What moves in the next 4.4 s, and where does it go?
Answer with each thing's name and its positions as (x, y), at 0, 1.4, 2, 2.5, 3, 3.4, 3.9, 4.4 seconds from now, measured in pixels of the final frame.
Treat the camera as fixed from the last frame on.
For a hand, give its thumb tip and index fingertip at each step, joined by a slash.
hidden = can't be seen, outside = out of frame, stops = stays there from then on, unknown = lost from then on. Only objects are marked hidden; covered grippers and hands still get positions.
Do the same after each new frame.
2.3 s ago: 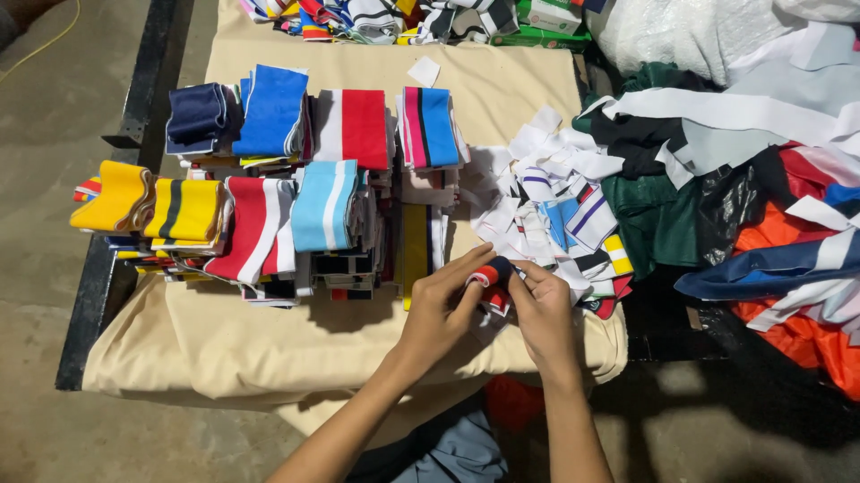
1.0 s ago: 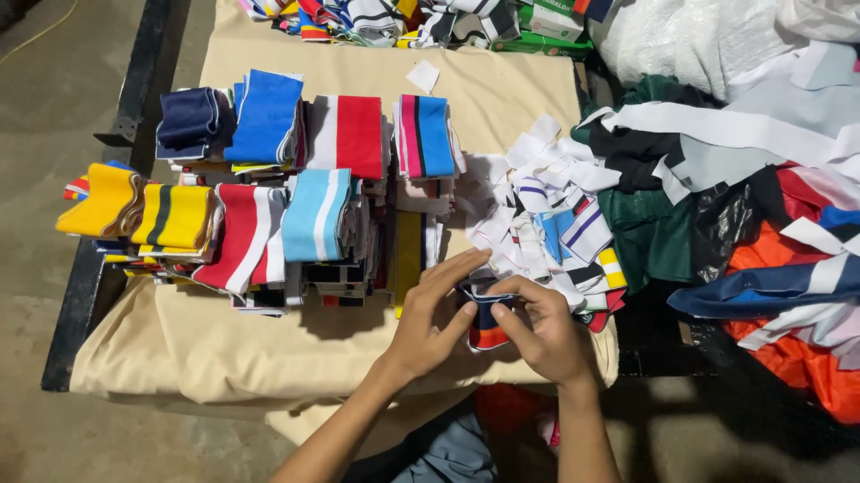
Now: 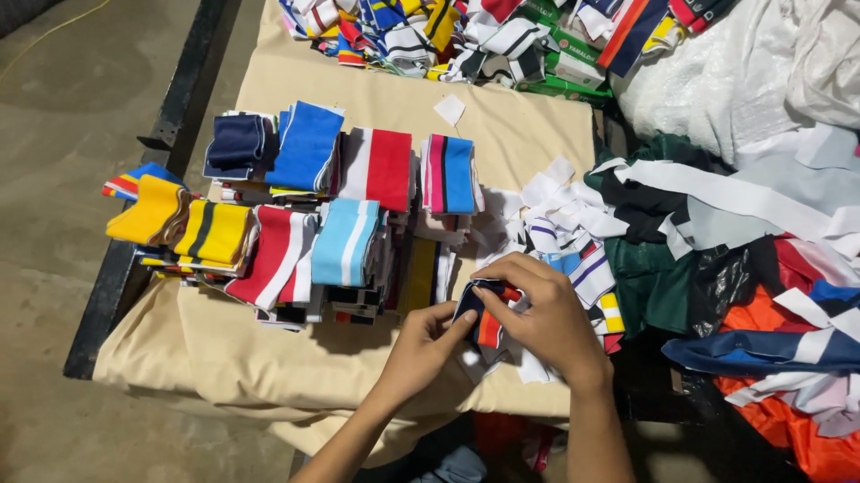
navy fabric cuff with orange and red stripes: (484, 314) (433, 292) (434, 285) (446, 251) (384, 164) (379, 168) stops
left hand: (475, 312)/(474, 338) (425, 315)/(422, 316) (434, 344)/(434, 329) (437, 292)/(448, 277) (416, 233)/(380, 197) (425, 256)/(427, 208) (426, 236)/(392, 201) (426, 236)/(390, 206)
right hand: (478, 290)/(475, 283) (425, 271)/(426, 260) (430, 289)/(427, 275) (451, 215)/(451, 205) (368, 126)/(371, 124) (372, 138)/(372, 125) (386, 136)/(383, 119) (387, 169)/(386, 151)

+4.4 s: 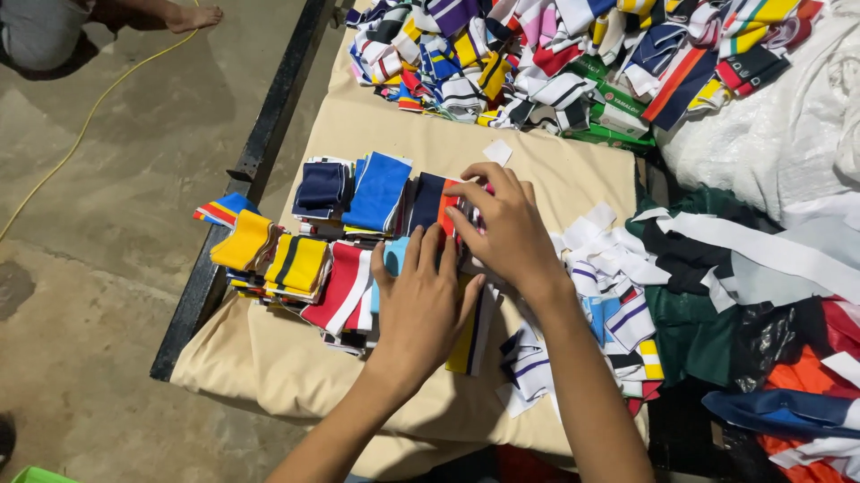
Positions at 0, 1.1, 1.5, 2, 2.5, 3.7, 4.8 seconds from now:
left hand: (481, 274)/(448, 244) (551, 375)/(560, 342) (550, 370)/(549, 344) (538, 374)/(564, 337) (544, 371)/(557, 340) (562, 380)/(561, 361) (557, 375)/(553, 337)
right hand: (449, 212)/(449, 196) (582, 358)/(604, 340) (562, 351)/(573, 339) (561, 356)/(580, 345) (591, 355)/(600, 351) (607, 320)/(608, 303) (584, 359)/(584, 347)

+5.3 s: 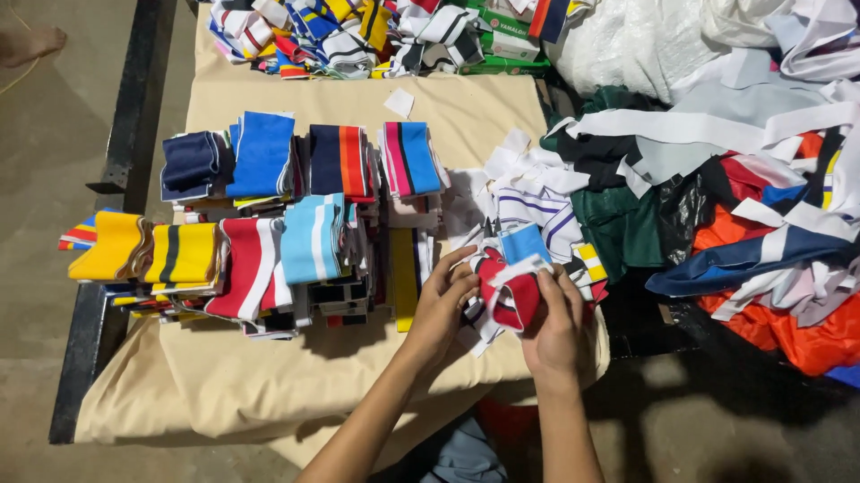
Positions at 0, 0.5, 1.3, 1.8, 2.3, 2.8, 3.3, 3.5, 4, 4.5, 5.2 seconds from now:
red fabric cuff with white and black stripes: (511, 293) (495, 300) (467, 313) (462, 317) (467, 315) (478, 320) (463, 322) (463, 320) (464, 328) (463, 324) (460, 316)
left hand: (476, 277)/(474, 249) (466, 279)/(465, 247) (411, 250)/(456, 236) (403, 247)/(455, 238) (415, 248)/(465, 237) (447, 273)/(469, 247) (449, 315)/(458, 297) (448, 318)/(451, 293) (442, 317)/(446, 308) (439, 313)/(448, 301) (444, 299)/(443, 277)
right hand: (546, 277)/(536, 275) (515, 285)/(517, 269) (463, 294)/(458, 286) (464, 284)/(456, 296) (465, 296)/(464, 294) (469, 297)/(474, 286) (467, 307)/(461, 300) (476, 305)/(473, 298) (473, 315)/(468, 307) (467, 315)/(459, 311) (471, 341)/(465, 329)

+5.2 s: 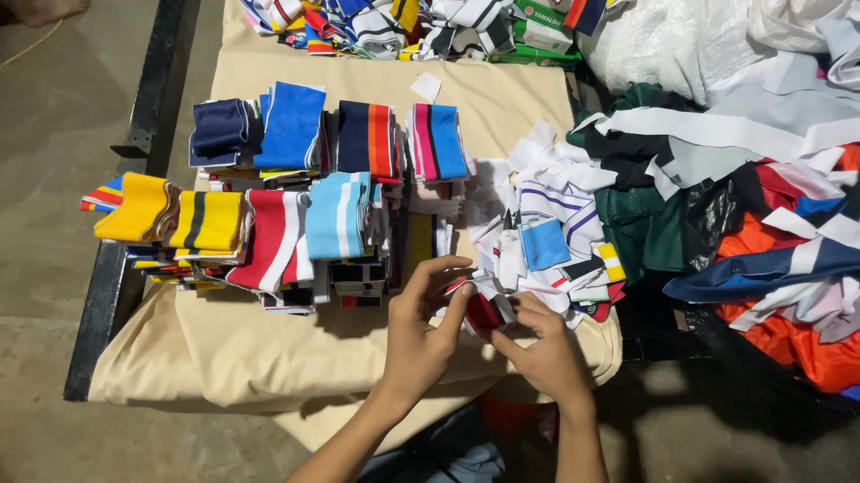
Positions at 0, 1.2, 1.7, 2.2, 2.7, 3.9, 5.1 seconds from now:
red fabric cuff with white and black stripes: (481, 306) (492, 291) (488, 298) (495, 311) (491, 310) (347, 276) (222, 226)
left hand: (469, 287)/(469, 264) (488, 295)/(486, 275) (488, 322)/(468, 265) (477, 316)/(481, 298) (477, 323)/(472, 311) (338, 339)/(286, 298) (211, 256)/(179, 253)
right hand: (488, 332)/(483, 319) (506, 290)/(513, 282) (490, 295)/(496, 286) (514, 317)/(511, 307) (516, 307)/(510, 292) (334, 269)/(316, 264) (190, 206)/(197, 197)

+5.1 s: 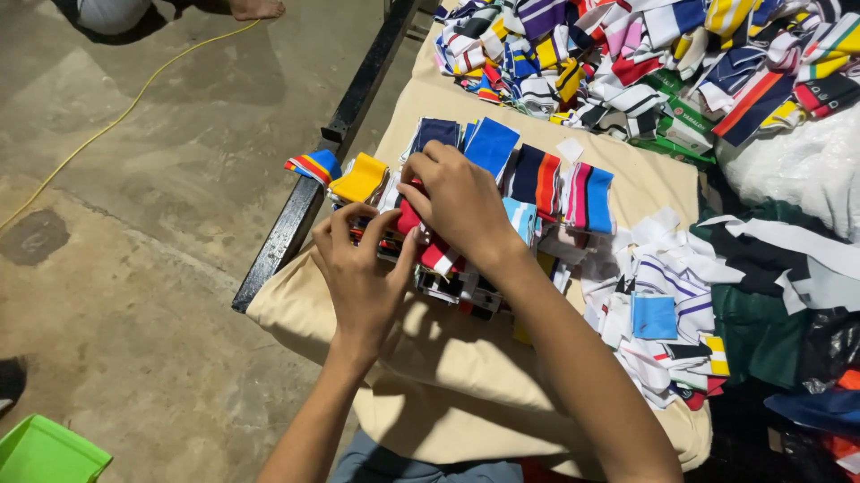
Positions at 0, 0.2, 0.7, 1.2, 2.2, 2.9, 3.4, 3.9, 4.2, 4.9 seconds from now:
plain light blue fabric cuff: (653, 317) (653, 317) (653, 317) (652, 313) (632, 339) (473, 261) (348, 178) (351, 167) stops
left hand: (416, 230)/(396, 220) (412, 228)/(392, 220) (617, 372)/(610, 362) (648, 314)/(648, 292) (627, 341)/(635, 327) (444, 287)/(423, 256) (328, 188)/(311, 179) (322, 168)/(317, 171) (323, 180)/(322, 175) (583, 347)/(579, 323)
right hand: (405, 188)/(411, 183) (403, 191)/(408, 191) (647, 331)/(642, 329) (663, 324)/(680, 319) (655, 346)/(664, 339) (492, 253)/(489, 244) (356, 173)/(363, 166) (365, 163)/(366, 149) (355, 181)/(362, 177) (620, 331)/(617, 331)

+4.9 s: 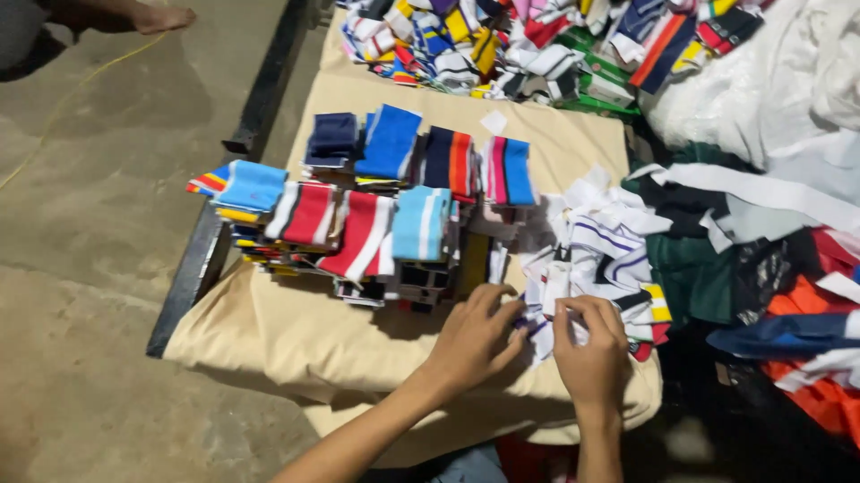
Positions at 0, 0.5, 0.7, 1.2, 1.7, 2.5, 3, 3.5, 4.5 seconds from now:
white fabric cuff with maroon stripe: hidden hidden hidden (561, 288) (573, 292) (587, 291) (557, 282) (556, 333) (569, 320)
left hand: (526, 330)/(520, 305) (543, 311)/(545, 286) (538, 282)/(549, 253) (557, 279)/(568, 266) (569, 279)/(582, 271) (594, 330)/(594, 306) (542, 281)/(555, 288) (571, 359)/(585, 377) (582, 348)/(571, 303)
right hand: (563, 306)/(560, 306) (568, 312)/(570, 309) (569, 310)/(573, 298) (573, 309)/(579, 299) (565, 312)/(591, 302) (609, 286)/(600, 282) (563, 334)/(578, 303) (596, 324)/(579, 297) (574, 310)/(590, 300)

